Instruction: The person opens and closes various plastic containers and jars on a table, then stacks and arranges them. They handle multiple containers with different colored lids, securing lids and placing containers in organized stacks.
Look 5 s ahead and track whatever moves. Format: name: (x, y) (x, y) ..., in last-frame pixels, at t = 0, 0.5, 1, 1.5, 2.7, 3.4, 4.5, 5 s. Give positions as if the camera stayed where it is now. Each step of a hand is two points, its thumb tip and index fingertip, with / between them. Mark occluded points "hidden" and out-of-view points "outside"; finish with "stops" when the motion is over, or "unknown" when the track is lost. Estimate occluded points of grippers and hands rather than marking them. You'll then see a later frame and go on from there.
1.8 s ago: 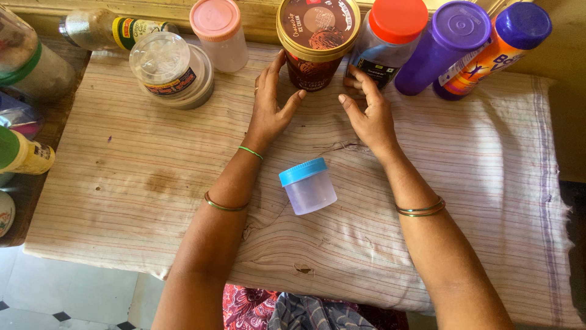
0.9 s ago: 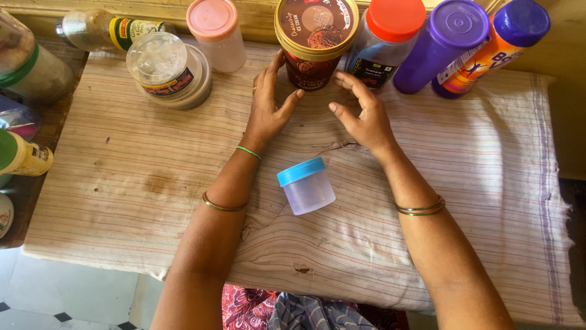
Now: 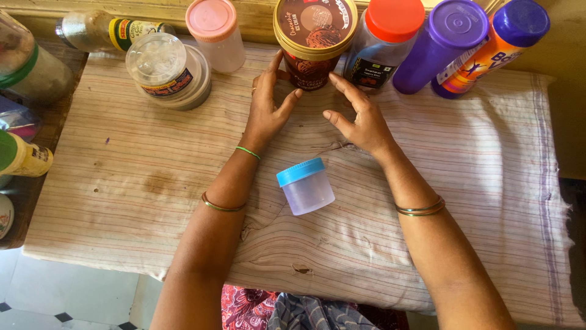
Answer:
small clear jar with blue lid: (306, 186) (306, 186) (306, 186) (306, 186) (300, 163) (308, 113) stops
translucent jar with pink lid: (216, 35) (216, 35) (216, 35) (216, 35) (216, 35) (216, 35) (216, 35) (234, 40)
left hand: (299, 94)/(278, 50) (299, 93)/(277, 50) (298, 93)/(277, 50) (297, 90)/(276, 50) (295, 88)/(275, 50) (257, 69)/(239, 47) (243, 68)/(215, 34) (248, 66)/(239, 56)
right hand: (324, 115)/(332, 74) (324, 114)/(325, 84) (325, 117)/(325, 96) (324, 119)/(325, 98) (320, 159)/(319, 141) (319, 126)/(332, 110) stops

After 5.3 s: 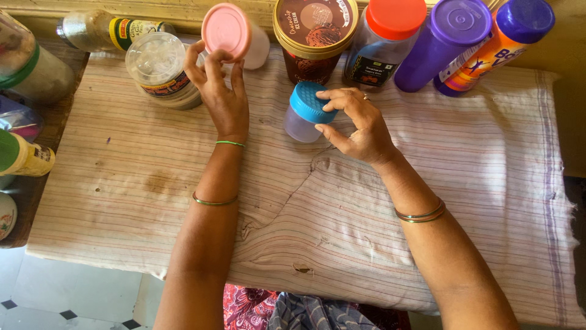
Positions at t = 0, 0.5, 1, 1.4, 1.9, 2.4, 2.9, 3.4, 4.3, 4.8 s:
small clear jar with blue lid: (309, 112) (309, 113) (309, 112) (310, 111) (310, 112) (310, 113) (315, 99) (285, 83) (322, 108) (355, 138)
translucent jar with pink lid: (234, 38) (255, 46) stops
clear round tub with whitish contents: (160, 64) (160, 64) (160, 64) (160, 64) (115, 80) (108, 96) stops
clear round tub with pink barcode label: (179, 83) (179, 83) (179, 83) (179, 83) (151, 89) stops
left hand: (239, 61)/(230, 53) (257, 69)/(239, 42) (265, 74)/(217, 36) (260, 78)/(219, 37) (224, 77)/(180, 45) (251, 72)/(246, 51) (323, 134)/(302, 66) (298, 112)/(252, 61) (315, 138)/(295, 78) (343, 160)/(342, 105)
right hand: (319, 125)/(328, 109) (319, 125)/(328, 110) (319, 125)/(328, 110) (318, 126)/(330, 111) (318, 126)/(329, 110) (319, 126)/(327, 110) (328, 119)/(343, 105) (334, 119)/(338, 92) (349, 81)/(367, 52) (242, 68)/(210, 7)

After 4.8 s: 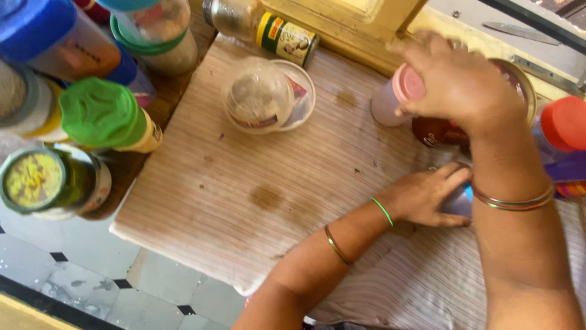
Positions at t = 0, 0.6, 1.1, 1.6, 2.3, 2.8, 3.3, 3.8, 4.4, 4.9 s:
small clear jar with blue lid: (463, 199) (473, 193) (481, 189) (484, 201) stops
small green-labelled jar with yellow lid: (287, 39) (287, 39) (277, 33) (329, 41) (323, 44) stops
glass jar with dark lid: (231, 16) (231, 16) (231, 16) (231, 16) (231, 16) (208, 22) (279, 20) (296, 52) (293, 54) (289, 47)
left hand: (463, 225)/(478, 172) (478, 222)/(486, 193) (477, 217)/(484, 183) (474, 222)/(480, 185) (474, 225)/(480, 182) (481, 228)/(479, 185) (481, 226)/(483, 181) (481, 228)/(490, 176) (477, 228)/(490, 177) (476, 230)/(493, 181)
right hand: (399, 113)/(392, 43) (336, 75)/(334, 22) (286, 59)/(284, 0) (329, 62)/(332, 2) (311, 69)/(321, 16) (202, 35)/outside (273, 28)/outside (304, 66)/(305, 21) (289, 65)/(295, 26) (294, 63)/(290, 21)

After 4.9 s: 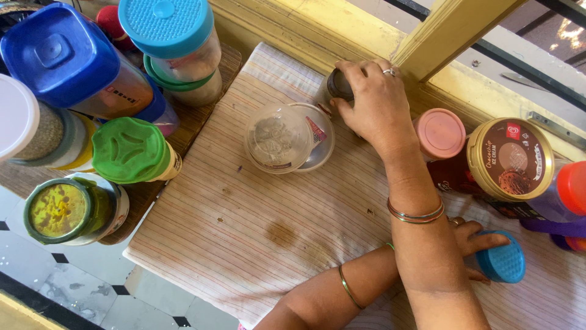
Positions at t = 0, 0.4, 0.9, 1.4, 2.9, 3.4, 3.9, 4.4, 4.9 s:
clear round tub with whitish contents: (279, 138) (279, 138) (263, 208) (263, 217) stops
clear round tub with pink barcode label: (311, 137) (311, 137) (311, 137) (314, 147) (305, 157) (307, 156) (301, 161) (342, 191) (362, 198)
left hand: (484, 286)/(508, 241) (479, 288)/(511, 250) (482, 293)/(515, 256) (481, 292)/(517, 254) (477, 288)/(510, 250) (476, 286)/(510, 247) stops
right hand: (335, 102)/(340, 63) (299, 121)/(305, 90) (280, 235)/(252, 181) (328, 128)/(337, 118) (333, 143)/(333, 131) (259, 242)/(238, 202) (280, 174)/(278, 124) (298, 163)/(312, 160) (280, 203)/(270, 158)

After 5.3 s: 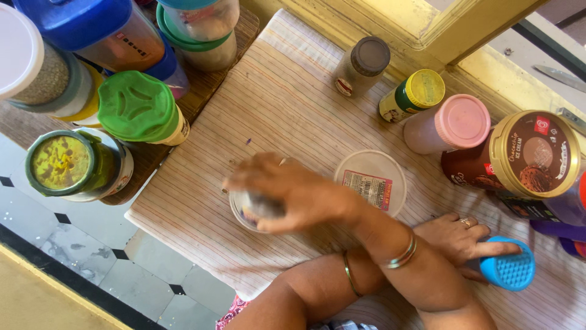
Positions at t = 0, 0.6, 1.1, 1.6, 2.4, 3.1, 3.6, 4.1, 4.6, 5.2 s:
small clear jar with blue lid: (501, 262) (503, 243) (508, 217) stops
clear round tub with whitish contents: (262, 198) (312, 115) (316, 127) (316, 127) (316, 127) (316, 127) (316, 127) (316, 127) (316, 127) (326, 130)
clear round tub with pink barcode label: (369, 186) (369, 186) (369, 186) (369, 186) (369, 186) (369, 186) (396, 174) (391, 177) (391, 177) (393, 187)
left hand: (478, 282)/(518, 248) (482, 261)/(517, 234) (482, 224)/(505, 209) (477, 223)/(473, 212) (427, 201)/(433, 189) (451, 218)/(460, 199) (469, 219)/(480, 193) (455, 220)/(469, 194) (483, 224)/(510, 201) (322, 163)/(299, 132)
right hand: (258, 222)/(229, 178) (327, 107)/(333, 80) (382, 129)/(393, 103) (479, 212)/(480, 200) (459, 208)/(459, 200) (397, 238)/(415, 203) (403, 221)/(412, 217) (421, 219)/(430, 213) (499, 235)/(507, 219) (427, 233)/(437, 217)

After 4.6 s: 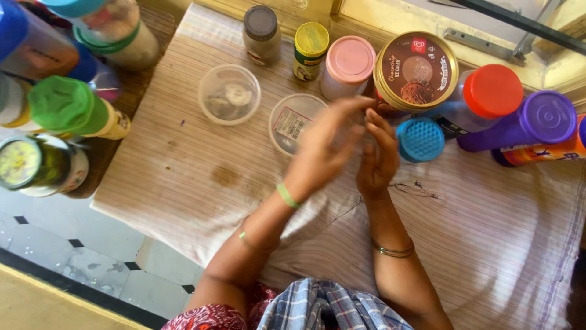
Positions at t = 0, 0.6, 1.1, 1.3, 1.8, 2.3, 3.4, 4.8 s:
small clear jar with blue lid: (418, 140) (418, 140) (418, 140) (418, 140) (418, 140) (417, 145) (487, 194) (489, 192)
left hand: (349, 133)/(353, 104) (235, 123)/(207, 100) (249, 145)/(221, 119) (248, 145)/(218, 118) (248, 144)/(220, 119) (249, 145)/(243, 125) (266, 155)/(279, 148) (286, 159)/(290, 142)
right hand: (367, 140)/(369, 124) (325, 158)/(328, 142) (321, 158)/(322, 148) (322, 159)/(322, 150) (410, 160)/(436, 146) (409, 169)/(440, 171) (465, 206)/(546, 203) (464, 206)/(539, 199)

